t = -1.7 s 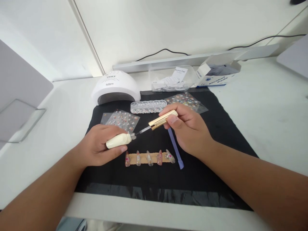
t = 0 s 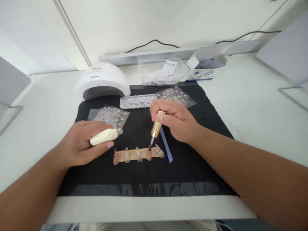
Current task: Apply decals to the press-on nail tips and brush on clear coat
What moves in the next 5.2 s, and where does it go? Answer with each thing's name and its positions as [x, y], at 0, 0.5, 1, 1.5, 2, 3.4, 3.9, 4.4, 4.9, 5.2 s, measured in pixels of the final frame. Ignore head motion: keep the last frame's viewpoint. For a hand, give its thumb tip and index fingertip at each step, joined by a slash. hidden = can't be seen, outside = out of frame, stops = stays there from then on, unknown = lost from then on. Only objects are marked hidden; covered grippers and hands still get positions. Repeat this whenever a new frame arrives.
gold polish cap with brush: [157, 126] [157, 126] [156, 126] [155, 127] [157, 115] [145, 118] [155, 122] [157, 127] [155, 127] [157, 121]
right hand: [153, 116]/[156, 123] [153, 116]/[156, 122] [153, 116]/[155, 122] [151, 118]/[154, 124] [156, 104]/[155, 111] [146, 113]/[143, 117] [153, 109]/[154, 121] [153, 114]/[157, 123] [150, 115]/[155, 124] [152, 109]/[157, 119]

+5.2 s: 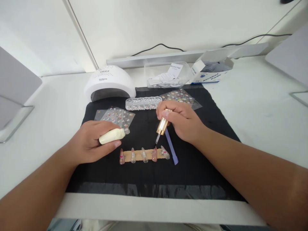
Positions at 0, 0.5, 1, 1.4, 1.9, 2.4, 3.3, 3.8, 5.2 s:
cream nail polish bottle: [113, 135] [113, 135] [113, 136] [114, 136] [117, 137] [119, 138] [112, 135] stops
gold polish cap with brush: [163, 124] [164, 123] [163, 124] [163, 118] [157, 115] [143, 127] [162, 131] [162, 132] [165, 129]
left hand: [118, 138]/[119, 135] [119, 139]/[119, 135] [118, 138]/[120, 135] [119, 138]/[122, 135] [123, 141]/[124, 137] [124, 141]/[125, 140] [118, 137]/[120, 135] stops
right hand: [159, 112]/[163, 121] [159, 112]/[165, 121] [159, 113]/[163, 121] [162, 105]/[162, 116] [164, 104]/[156, 114] [142, 125]/[141, 127] [158, 118]/[162, 127] [156, 118]/[162, 128] [161, 115]/[165, 125]

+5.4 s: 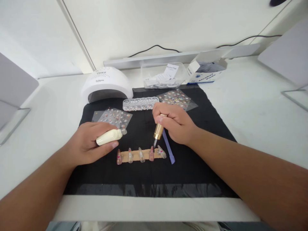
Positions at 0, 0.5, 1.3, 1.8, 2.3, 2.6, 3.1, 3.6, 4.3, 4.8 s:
gold polish cap with brush: [159, 129] [159, 128] [160, 127] [160, 127] [161, 125] [158, 132] [160, 134] [162, 126] [156, 114] [158, 114]
left hand: [116, 139]/[118, 135] [115, 139]/[117, 135] [115, 139]/[117, 135] [115, 139]/[117, 135] [115, 139]/[118, 135] [115, 139]/[117, 135] [116, 139]/[118, 136] [116, 140]/[118, 135] [121, 143]/[122, 139] [120, 142]/[122, 138]
right hand: [156, 116]/[161, 124] [157, 115]/[162, 124] [157, 114]/[160, 123] [157, 114]/[161, 124] [158, 112]/[163, 121] [155, 119]/[161, 129] [156, 120]/[161, 131] [160, 112]/[163, 122] [164, 101]/[156, 114] [166, 103]/[156, 115]

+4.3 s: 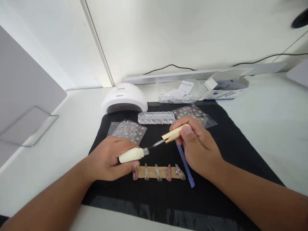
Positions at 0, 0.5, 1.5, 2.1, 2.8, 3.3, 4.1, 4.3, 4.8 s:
cream nail polish bottle: [132, 155] [132, 154] [134, 154] [128, 156] [129, 160] [126, 156] stops
gold polish cap with brush: [174, 134] [177, 135] [160, 146] [156, 148] [193, 146] [200, 155] [197, 156] [195, 156] [198, 153]
left hand: [138, 160]/[139, 156] [137, 158]/[138, 155] [139, 159]/[139, 158] [135, 163]/[134, 160] [135, 164]/[139, 159] [131, 158]/[135, 153] [133, 157]/[134, 151] [136, 158]/[135, 151] [131, 156]/[134, 152]
right hand: [183, 124]/[173, 134] [186, 126]/[173, 135] [160, 147]/[157, 144] [155, 150]/[161, 144] [196, 143]/[196, 138] [194, 145]/[200, 150] [188, 144]/[198, 152] [187, 143]/[195, 152] [189, 139]/[199, 148]

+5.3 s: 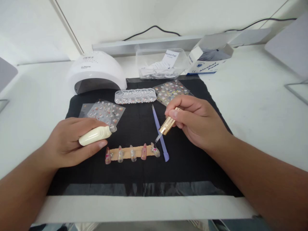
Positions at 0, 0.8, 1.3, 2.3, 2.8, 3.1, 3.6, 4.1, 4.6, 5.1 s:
cream nail polish bottle: [96, 135] [96, 135] [96, 135] [102, 139] [108, 144] [108, 143] [113, 146] [110, 149] [95, 136] [98, 137]
gold polish cap with brush: [169, 123] [171, 130] [174, 130] [172, 119] [167, 121] [167, 121] [152, 133] [167, 127] [180, 134] [175, 134]
left hand: [103, 136]/[107, 131] [103, 136]/[107, 130] [103, 136]/[107, 131] [111, 141]/[114, 137] [115, 148]/[118, 142] [116, 147]/[119, 141] [118, 151]/[121, 145] [116, 152]/[121, 147] [103, 137]/[107, 132] [106, 140]/[110, 132]
right hand: [165, 112]/[171, 118] [163, 118]/[173, 126] [165, 117]/[176, 125] [171, 105]/[174, 112] [175, 114]/[168, 113] [175, 115]/[169, 113] [155, 131]/[154, 128] [167, 118]/[166, 119] [177, 124]/[181, 133] [172, 124]/[176, 136]

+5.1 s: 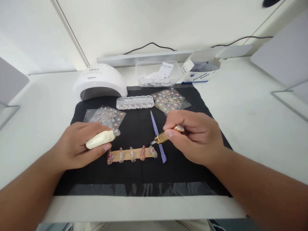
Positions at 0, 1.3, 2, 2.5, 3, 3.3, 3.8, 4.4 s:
cream nail polish bottle: [102, 139] [102, 139] [109, 143] [110, 144] [111, 145] [110, 145] [105, 142] [106, 143]
gold polish cap with brush: [167, 135] [169, 132] [162, 125] [159, 124] [140, 137] [155, 128] [171, 128] [167, 125]
left hand: [108, 142]/[112, 135] [108, 142]/[112, 136] [113, 146]/[117, 143] [115, 147]/[118, 143] [116, 150]/[120, 144] [115, 149]/[119, 143] [109, 145]/[114, 141] [111, 144]/[115, 141]
right hand: [166, 127]/[169, 137] [169, 124]/[170, 133] [162, 116]/[163, 119] [161, 118]/[160, 119] [139, 140]/[142, 134] [156, 124]/[159, 124] [168, 119]/[170, 123] [165, 117]/[167, 120]

